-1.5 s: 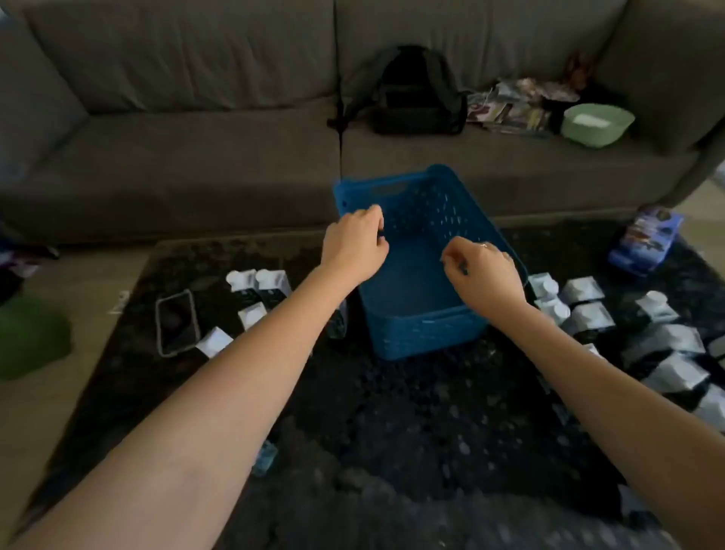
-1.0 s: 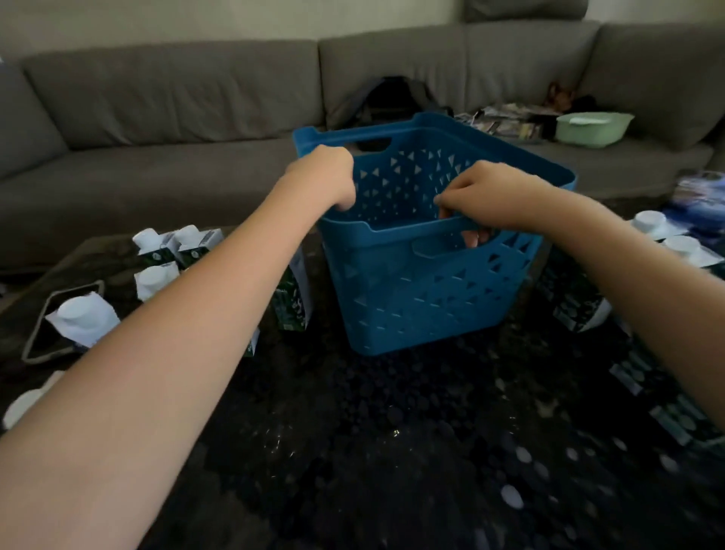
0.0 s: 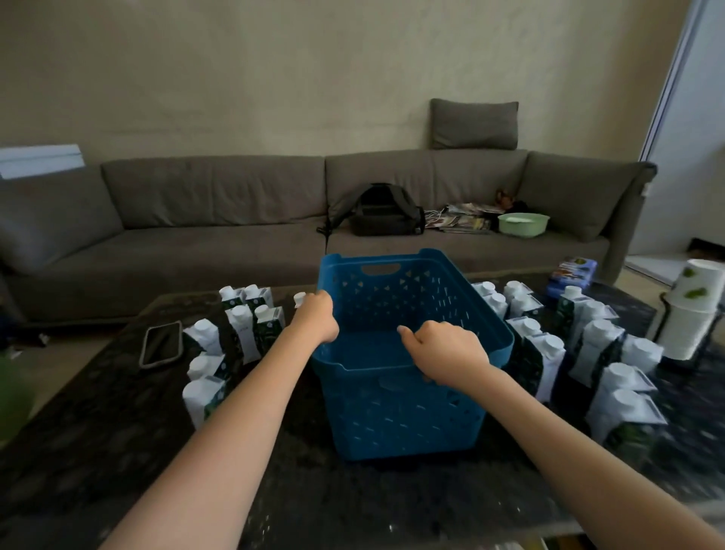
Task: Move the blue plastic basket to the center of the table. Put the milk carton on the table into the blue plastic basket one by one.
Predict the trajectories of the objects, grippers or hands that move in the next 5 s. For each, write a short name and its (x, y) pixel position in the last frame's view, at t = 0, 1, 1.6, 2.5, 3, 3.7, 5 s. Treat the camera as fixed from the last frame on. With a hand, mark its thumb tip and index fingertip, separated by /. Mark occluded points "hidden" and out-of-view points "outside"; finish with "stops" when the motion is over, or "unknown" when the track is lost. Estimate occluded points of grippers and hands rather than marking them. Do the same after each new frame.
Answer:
green and white milk carton: (205, 405) (206, 420) (203, 404) (355, 298) (342, 329) (336, 325) (322, 316)
green and white milk carton: (208, 371) (208, 371) (208, 371) (208, 371) (208, 371) (208, 371) (227, 331)
left hand: (321, 323)/(322, 304) (224, 433)/(187, 373) (205, 384)/(195, 383) (309, 353)/(308, 313) (313, 329)/(322, 308) (308, 313)/(311, 335) (242, 340)/(200, 310)
right hand: (398, 321)/(429, 361) (267, 365)/(263, 358) (181, 379)/(201, 351) (350, 285)/(354, 265) (339, 323)/(340, 301) (340, 323)/(336, 300) (245, 333)/(202, 302)

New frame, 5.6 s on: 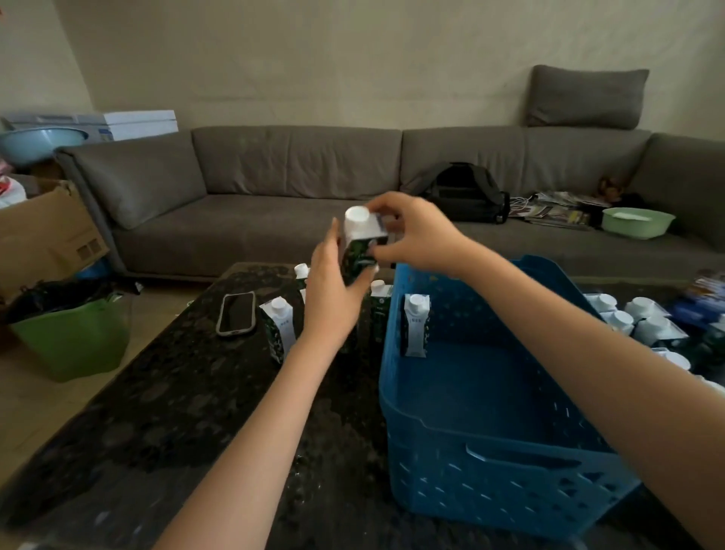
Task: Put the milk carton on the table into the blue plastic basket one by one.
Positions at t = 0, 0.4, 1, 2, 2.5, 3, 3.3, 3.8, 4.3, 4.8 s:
green and white milk carton: (361, 245) (434, 251) (430, 291) (421, 353) (422, 341) (408, 344) stops
green and white milk carton: (341, 314) (341, 314) (341, 314) (341, 314) (341, 314) (341, 314) (341, 314) (341, 314) (338, 334) (334, 388)
green and white milk carton: (279, 329) (279, 329) (279, 329) (279, 329) (279, 329) (279, 329) (279, 329) (279, 329) (286, 341) (299, 380)
left hand: (375, 266)/(334, 218) (449, 243)/(423, 219) (441, 284)/(410, 259) (401, 276)/(392, 252) (393, 276)/(381, 269) (389, 263)/(386, 278) (292, 298)/(287, 274) (292, 329)/(259, 296) (295, 333)/(279, 316) (311, 368)/(296, 348)
right hand: (369, 251)/(364, 214) (422, 239)/(440, 216) (416, 285)/(420, 266) (408, 355)/(423, 323) (412, 339)/(434, 315) (423, 341)/(439, 300) (426, 298)/(405, 277) (360, 305)/(328, 272) (351, 333)/(334, 307) (335, 398)/(320, 344)

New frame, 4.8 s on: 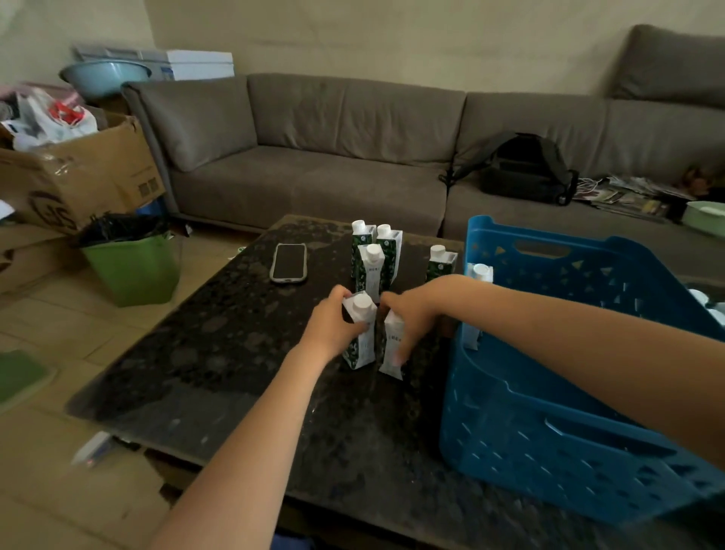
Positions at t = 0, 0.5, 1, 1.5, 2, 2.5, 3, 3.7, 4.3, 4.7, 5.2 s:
green and white milk carton: (393, 344) (435, 232) (524, 324) (479, 338) (476, 337) (475, 336) (480, 320) stops
green and white milk carton: (359, 331) (367, 329) (367, 329) (367, 329) (367, 329) (367, 329) (361, 331) (418, 257) (525, 341) (485, 352) (482, 350)
left hand: (369, 322)/(355, 301) (359, 313)/(359, 264) (481, 311)/(496, 276) (475, 316)/(494, 289) (475, 316)/(494, 288) (477, 315)/(495, 287) (368, 336)/(334, 290) (416, 250)/(393, 215) (474, 315)/(464, 279) stops
right hand: (394, 354)/(379, 301) (429, 212)/(432, 187) (511, 316)/(515, 293) (472, 347)/(496, 308) (468, 346)/(495, 306) (473, 352)/(501, 323) (475, 238)/(452, 234) (401, 275)/(411, 221) (505, 357)/(511, 321) (470, 373)/(484, 352) (461, 369)/(477, 346)

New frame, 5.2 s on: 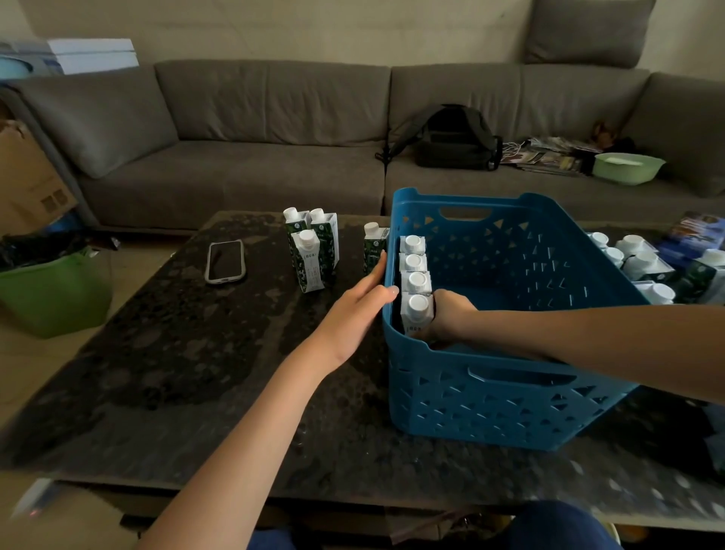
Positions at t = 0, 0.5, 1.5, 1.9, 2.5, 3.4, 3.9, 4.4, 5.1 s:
green and white milk carton: (307, 261) (307, 261) (311, 259) (307, 241) (443, 184) (447, 345) (415, 347) (418, 343) (418, 334)
left hand: (398, 288)/(391, 249) (398, 282)/(391, 250) (332, 263)/(301, 231) (323, 232)/(293, 215) (466, 159)/(452, 119) (393, 231)/(373, 186) (383, 234)/(379, 228) (388, 226)/(379, 217) (386, 232)/(377, 220)
right hand: (402, 338)/(416, 314) (453, 332)/(446, 325) (330, 241)/(320, 242) (343, 206)/(329, 204) (426, 212)/(427, 153) (444, 356)/(451, 328) (410, 363)/(423, 325) (417, 359)/(429, 327) (441, 364)/(434, 317)

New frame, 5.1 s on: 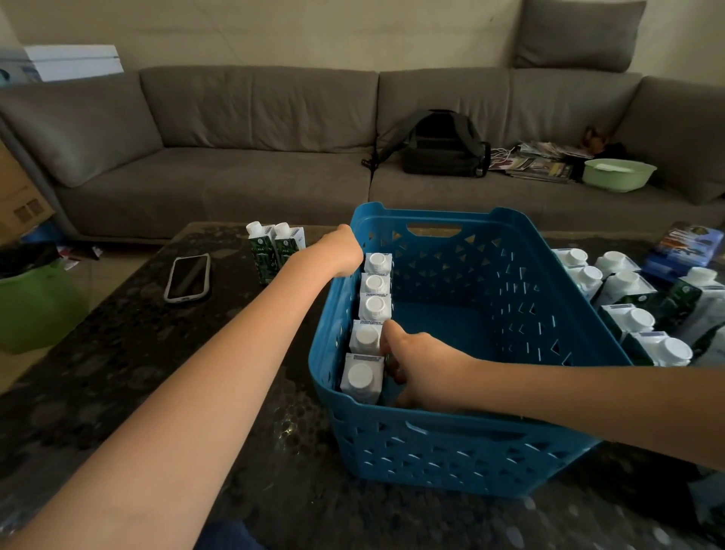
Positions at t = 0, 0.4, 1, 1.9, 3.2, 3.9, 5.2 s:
green and white milk carton: (227, 237) (227, 237) (227, 237) (203, 330) (203, 341) (246, 177) (404, 284)
green and white milk carton: (288, 255) (288, 255) (288, 255) (251, 356) (258, 345) stops
green and white milk carton: (336, 270) (336, 270) (336, 270) (336, 270) (294, 370) (251, 420) (251, 420)
left hand: (343, 253)/(336, 238) (309, 255)/(325, 274) (249, 261)/(233, 228) (243, 341)/(239, 301) (241, 338)/(219, 312) (141, 118)/(159, 158) (353, 241)/(344, 222)
right hand: (393, 402)/(388, 349) (393, 250)/(366, 263) (283, 237)/(280, 206) (245, 373)/(236, 324) (277, 374)/(270, 322) (218, 219)/(260, 156) (400, 289)/(414, 272)

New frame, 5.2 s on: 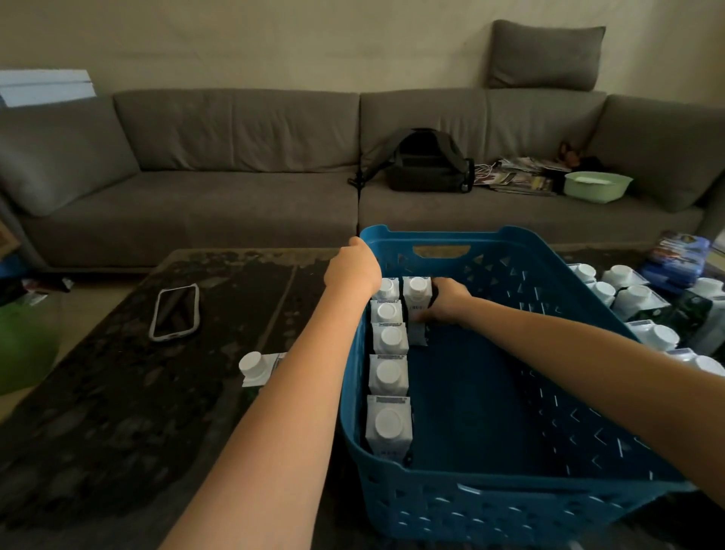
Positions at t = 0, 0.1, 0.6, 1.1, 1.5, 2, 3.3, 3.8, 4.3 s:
green and white milk carton: (259, 373) (259, 373) (259, 373) (259, 373) (262, 404) (263, 313) (433, 336) (426, 334) (425, 338)
left hand: (361, 266)/(350, 247) (360, 267)/(349, 246) (358, 266)/(347, 247) (301, 400)/(307, 359) (325, 422)/(305, 370) (293, 296)/(220, 296) (361, 289)/(362, 274) (355, 292)/(359, 271) (368, 265)/(358, 278)
right hand: (410, 314)/(422, 294) (407, 316)/(421, 294) (429, 349)/(438, 337) (449, 354)/(435, 375) (447, 369)/(434, 388) (421, 368)/(406, 350) (420, 351)/(430, 318) (418, 349)/(427, 321) (448, 354)/(447, 351)

